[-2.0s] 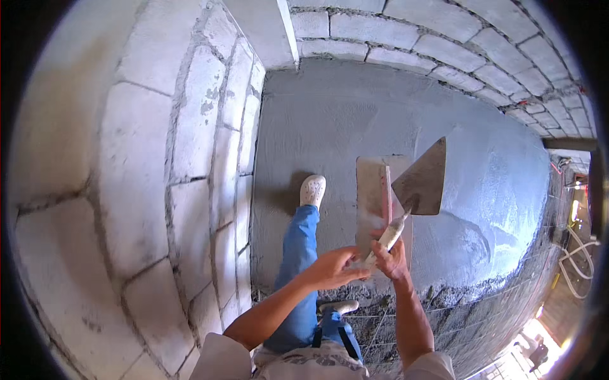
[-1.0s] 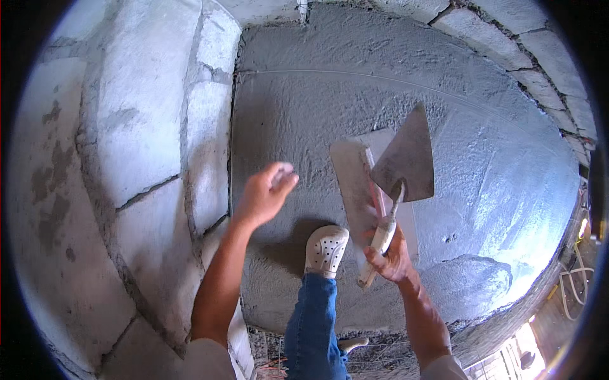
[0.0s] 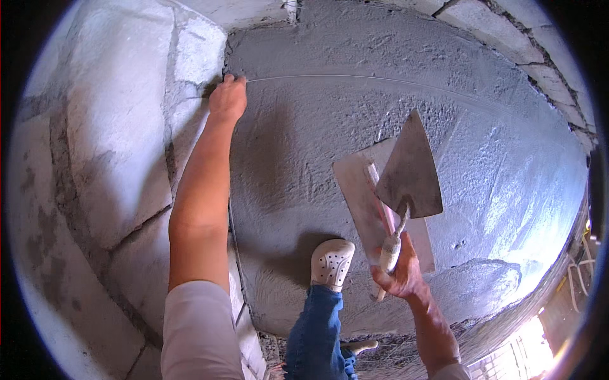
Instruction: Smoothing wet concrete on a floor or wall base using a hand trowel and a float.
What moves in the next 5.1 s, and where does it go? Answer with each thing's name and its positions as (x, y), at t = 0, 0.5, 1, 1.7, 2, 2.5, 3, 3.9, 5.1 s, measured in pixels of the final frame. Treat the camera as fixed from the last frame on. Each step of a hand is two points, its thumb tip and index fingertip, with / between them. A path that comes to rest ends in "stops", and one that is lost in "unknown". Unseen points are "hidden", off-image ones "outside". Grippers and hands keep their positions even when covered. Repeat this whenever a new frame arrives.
pointed steel trowel with pale handle: (407, 195) (410, 203) (412, 207) (412, 209) (413, 208) (410, 211) (413, 214) (419, 259) (342, 206)
rectangular float with pink handle: (383, 209) (384, 213) (385, 215) (384, 216) (383, 212) (382, 214) (385, 215) (407, 275) (377, 210)
thin string line with metal pin: (309, 75) (321, 74) (317, 74) (312, 73) (312, 73) (314, 72) (315, 73) (354, 108) (372, 231)
left hand: (238, 88)/(239, 82) (244, 82)/(241, 78) (246, 80)/(244, 76) (245, 76)/(242, 75) (244, 79)/(241, 77) (237, 80)/(240, 75) (238, 82)/(242, 77) (289, 140)/(297, 133) (372, 283)/(362, 265)
right hand: (373, 271)/(388, 236) (372, 277)/(385, 245) (376, 276)/(391, 241) (377, 274)/(391, 240) (376, 275)/(390, 240) (371, 279)/(386, 245) (374, 278)/(386, 249) (383, 317)/(392, 297) (338, 281)/(345, 244)

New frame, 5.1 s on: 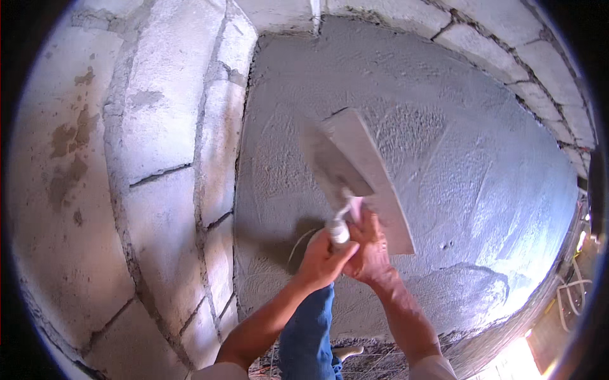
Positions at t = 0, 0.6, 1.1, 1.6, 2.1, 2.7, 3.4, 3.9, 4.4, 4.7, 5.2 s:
pointed steel trowel with pale handle: (341, 184) (274, 151) (405, 171) (402, 210) (403, 211) (417, 190) (416, 149) (414, 201) (400, 214) (394, 215) (391, 217)
rectangular float with pink handle: (371, 185) (298, 110) (296, 109) (275, 122) (269, 103) (291, 94) (268, 116) (263, 113) (269, 92) (274, 104) (297, 114)
left hand: (365, 254)/(356, 242) (294, 214)/(288, 211) (309, 125)/(291, 107) (272, 123)/(263, 108) (273, 102)/(262, 91) (287, 94)/(278, 82) (268, 121)/(259, 108) (267, 120)/(258, 110) (272, 96)/(263, 89) (275, 102)/(267, 95) (300, 120)/(292, 106)
right hand: (334, 255)/(341, 218) (311, 143)/(315, 126) (381, 215)/(381, 211) (382, 254)/(383, 252) (384, 256)/(386, 253) (399, 240)/(404, 232) (414, 178)/(416, 183) (412, 236)/(416, 234) (397, 254)/(403, 247) (394, 255)/(401, 248) (391, 256)/(397, 249)

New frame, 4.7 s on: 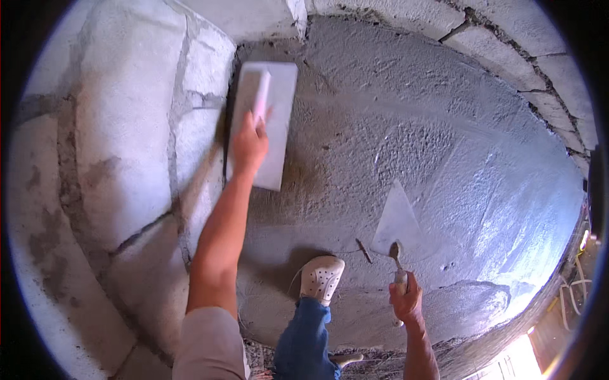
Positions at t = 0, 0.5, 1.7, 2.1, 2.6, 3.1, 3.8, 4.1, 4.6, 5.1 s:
pointed steel trowel with pale handle: (396, 241) (391, 245) (399, 255) (400, 254) (406, 253) (398, 253) (412, 258) (416, 265) (426, 186) (491, 240)
rectangular float with pink handle: (261, 123) (288, 135) (255, 127) (253, 116) (264, 106) (278, 130) (266, 123) (258, 150) (279, 158) (279, 156)
left hand: (263, 119)/(253, 111) (292, 140)/(283, 123) (259, 120)/(251, 114) (258, 113)/(251, 111) (262, 109)/(251, 104) (277, 126)/(269, 122) (269, 122)/(258, 119) (261, 153)/(251, 152) (281, 162)/(267, 159) (282, 166)/(271, 163)
right hand: (393, 285)/(401, 277) (390, 288)/(397, 279) (395, 300)/(403, 289) (394, 300)/(402, 290) (398, 304)/(404, 295) (393, 300)/(400, 290) (406, 302)/(411, 294) (409, 304)/(415, 296) (428, 238)/(437, 229) (472, 297)/(481, 289)

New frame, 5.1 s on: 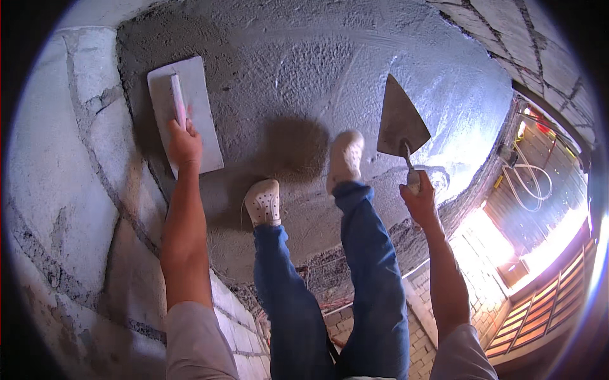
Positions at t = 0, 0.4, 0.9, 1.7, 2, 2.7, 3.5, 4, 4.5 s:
pointed steel trowel with pale handle: (403, 138) (379, 112) (357, 100) (286, 140) (270, 147) (242, 199) (242, 199) (278, 149) (224, 186)
rectangular float with pink handle: (185, 116) (185, 117) (185, 118) (187, 119) (188, 119) (188, 121) (189, 148) (254, 40) (210, 32)
left hand: (190, 124)/(180, 126) (190, 126)/(180, 128) (189, 127)/(180, 131) (190, 128)/(181, 132) (193, 126)/(184, 129) (201, 170)/(195, 153) (177, 226)/(169, 210) (315, 137)/(310, 123) (266, 198)/(263, 181)
right hand: (401, 187)/(408, 179) (383, 162)/(389, 153) (381, 143)/(383, 132) (336, 151)/(322, 137) (320, 155)/(305, 140) (187, 146)/(196, 136) (192, 153)/(197, 137) (276, 38)/(276, 24) (210, 31)/(206, 22)

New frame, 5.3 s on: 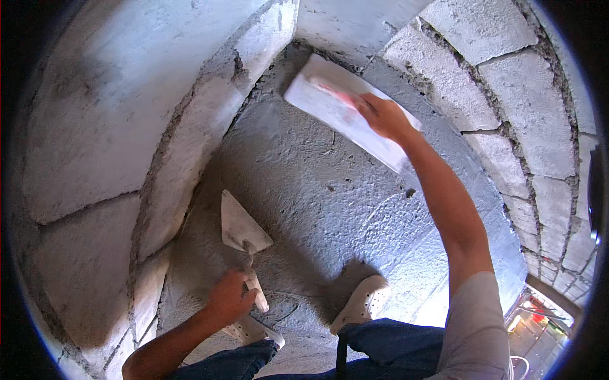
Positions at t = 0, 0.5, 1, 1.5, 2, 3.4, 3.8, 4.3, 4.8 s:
pointed steel trowel with pale handle: (245, 239) (252, 240) (206, 248) (202, 251) (209, 247) (190, 246) (183, 246) stops
rectangular float with pink handle: (354, 110) (357, 115) (345, 168) (334, 157) (351, 129) (327, 117) (287, 174) (295, 202) (311, 188)
left hand: (254, 294)/(250, 281) (248, 292)/(238, 288) (200, 302)/(190, 283) (198, 301)/(189, 281) (202, 300)/(195, 283) (190, 299)/(187, 285) (183, 300)/(180, 286) (183, 299)/(179, 285) (179, 298)/(176, 284)
right hand: (356, 103)/(357, 99) (359, 109)/(360, 103) (349, 170)/(342, 156) (342, 158)/(335, 143) (352, 129)/(351, 118) (329, 117)/(332, 109) (294, 175)/(288, 164) (302, 197)/(297, 184) (313, 194)/(302, 175)

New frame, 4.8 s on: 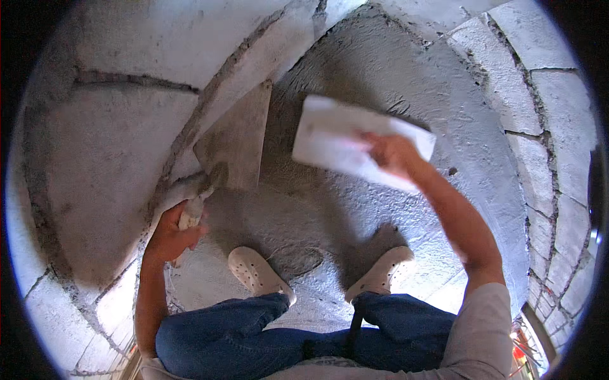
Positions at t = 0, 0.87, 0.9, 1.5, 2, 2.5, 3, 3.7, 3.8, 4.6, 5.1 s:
pointed steel trowel with pale handle: (224, 163) (218, 163) (220, 162) (233, 158) (227, 158) (229, 174) (241, 159) (245, 161) (251, 157) (236, 162) (259, 155)
rectangular float with pink handle: (364, 142) (368, 118) (364, 115) (338, 142) (337, 137) (408, 77) (424, 130) (383, 124) (363, 153) (440, 185) (422, 98)
left hand: (203, 228)/(202, 214) (195, 231)/(195, 217) (197, 230)/(197, 216) (202, 229)/(204, 210) (202, 222)/(202, 209) (206, 235)/(206, 215) (207, 223)/(209, 207) (214, 224)/(215, 206) (216, 221)/(218, 203) (205, 226)/(208, 208) (226, 215)/(229, 198)
right hand: (365, 148)/(357, 128) (367, 121)/(363, 100) (361, 122)/(359, 103) (345, 146)/(340, 130) (344, 141)/(338, 132) (411, 74)/(413, 70) (422, 133)/(420, 117) (387, 131)/(385, 116) (371, 160)/(365, 145) (442, 195)/(432, 179) (433, 97)/(450, 92)

